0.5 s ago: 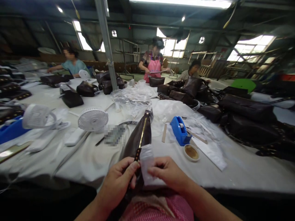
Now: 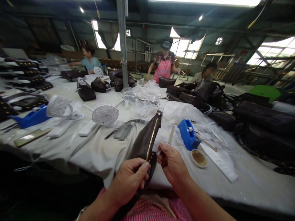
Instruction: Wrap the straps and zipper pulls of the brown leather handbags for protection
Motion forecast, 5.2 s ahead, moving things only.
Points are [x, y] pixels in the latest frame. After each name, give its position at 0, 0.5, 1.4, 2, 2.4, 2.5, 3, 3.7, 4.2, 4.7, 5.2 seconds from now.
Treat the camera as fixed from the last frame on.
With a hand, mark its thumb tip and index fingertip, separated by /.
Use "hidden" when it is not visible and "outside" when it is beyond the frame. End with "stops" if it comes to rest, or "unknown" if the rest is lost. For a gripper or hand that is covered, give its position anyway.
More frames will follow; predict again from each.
brown leather handbag with gold zipper: [147, 146] [145, 147] [141, 146] [140, 153] [140, 148] [138, 147] [139, 149] [138, 148] [137, 144] [137, 155] [143, 150]
small translucent protective sleeve: [160, 141] [159, 140] [143, 158] [129, 192] [148, 149] [148, 146] [151, 141] [150, 141] [137, 162] [114, 191] [119, 188]
left hand: [149, 163]/[149, 176] [147, 163]/[146, 176] [125, 187]/[128, 182] [122, 190]/[127, 182] [136, 182]/[140, 176] [137, 180]/[141, 175] [136, 176]/[138, 181] [133, 177]/[136, 181] [125, 187]/[129, 181] [90, 214]/[97, 164] [123, 200]/[122, 183]
right hand: [161, 143]/[161, 150] [158, 144]/[158, 151] [137, 173]/[132, 175] [133, 190]/[124, 190] [144, 159]/[144, 169] [145, 158]/[145, 167] [147, 149]/[150, 156] [147, 149]/[150, 158] [129, 179]/[126, 179] [121, 196]/[120, 200] [120, 192]/[117, 192]

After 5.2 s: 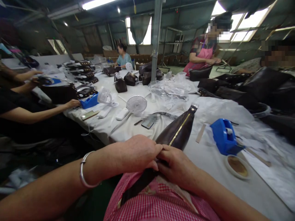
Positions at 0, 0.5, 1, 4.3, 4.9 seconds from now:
brown leather handbag with gold zipper: [176, 135] [178, 134] [179, 134] [190, 134] [186, 132]
small translucent protective sleeve: [154, 159] [157, 159] [159, 159] [176, 147] [181, 153]
piece of clear tape: hidden hidden hidden [240, 147] [188, 150]
left hand: [157, 169]/[156, 157] [156, 155]/[150, 160] [159, 158]/[155, 160] [185, 149]/[180, 157] [179, 155]/[177, 162]
right hand: [155, 163]/[152, 163] [161, 158]/[161, 165] [167, 153]/[163, 157] [244, 147]/[244, 149] [190, 147]/[195, 159]

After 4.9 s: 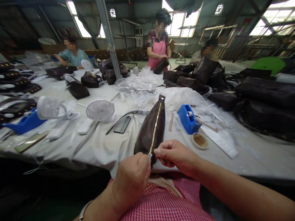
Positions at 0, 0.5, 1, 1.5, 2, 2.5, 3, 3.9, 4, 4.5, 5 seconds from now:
brown leather handbag with gold zipper: [151, 132] [150, 131] [155, 130] [158, 129] [158, 128] [159, 128] [159, 127] [157, 126] [156, 126] [155, 130] [149, 134]
small translucent protective sleeve: [149, 157] [148, 156] [149, 155] [150, 154] [151, 151] [149, 157] [148, 156] [142, 153] [142, 151] [144, 140] [150, 135]
left hand: [147, 161]/[147, 170] [146, 163]/[149, 162] [150, 154]/[149, 165] [150, 152]/[147, 161] [149, 156]/[146, 166] [148, 165]/[148, 164] [145, 159]/[142, 170] [148, 153]/[144, 159] [147, 152]/[144, 153] [141, 141]/[140, 148] [131, 131]/[131, 130]
right hand: [154, 150]/[162, 160] [149, 157]/[157, 161] [152, 157]/[153, 160] [150, 156]/[154, 155] [151, 155]/[151, 153] [151, 150]/[142, 146] [153, 152]/[150, 158] [149, 157]/[146, 157] [147, 154]/[146, 158] [149, 152]/[150, 160] [152, 156]/[148, 158]

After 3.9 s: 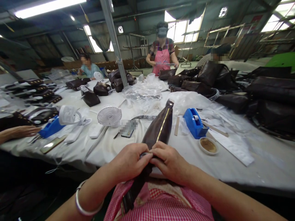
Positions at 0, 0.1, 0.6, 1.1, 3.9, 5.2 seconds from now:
brown leather handbag with gold zipper: [159, 130] [158, 130] [157, 133] [152, 137] [152, 133] [152, 132]
small translucent protective sleeve: [145, 155] [146, 153] [147, 143] [153, 138] [155, 141] hidden
white tissue paper sheet: hidden hidden hidden hidden [177, 130] [150, 149]
left hand: [151, 154]/[147, 160] [149, 154]/[147, 154] [144, 144]/[144, 151] [136, 135]/[136, 134] [137, 145]/[140, 139] [133, 139]/[139, 142]
right hand: [152, 158]/[149, 158] [150, 156]/[149, 160] [152, 154]/[153, 161] [154, 157]/[151, 160] [178, 121]/[178, 126] [148, 168]/[156, 172]

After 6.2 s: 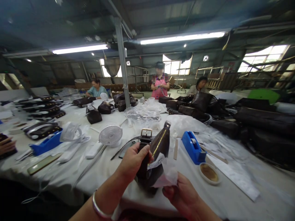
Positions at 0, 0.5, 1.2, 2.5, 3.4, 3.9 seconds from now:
brown leather handbag with gold zipper: [154, 157] [155, 159] [155, 158] [164, 152] [157, 150] [158, 153]
small translucent protective sleeve: [156, 163] [157, 170] [158, 169] [170, 166] hidden hidden
white tissue paper sheet: [167, 173] [173, 167] [172, 162] [165, 168] [157, 149] [156, 150]
left hand: [150, 146]/[150, 152] [146, 142]/[150, 149] [149, 150]/[151, 147] [161, 158]/[159, 160] [158, 165]/[160, 176] [150, 160]/[154, 171]
right hand: [166, 173]/[166, 175] [175, 167]/[179, 178] [172, 161]/[173, 171] [198, 164]/[197, 169] [165, 147]/[164, 155] [160, 149]/[157, 157]

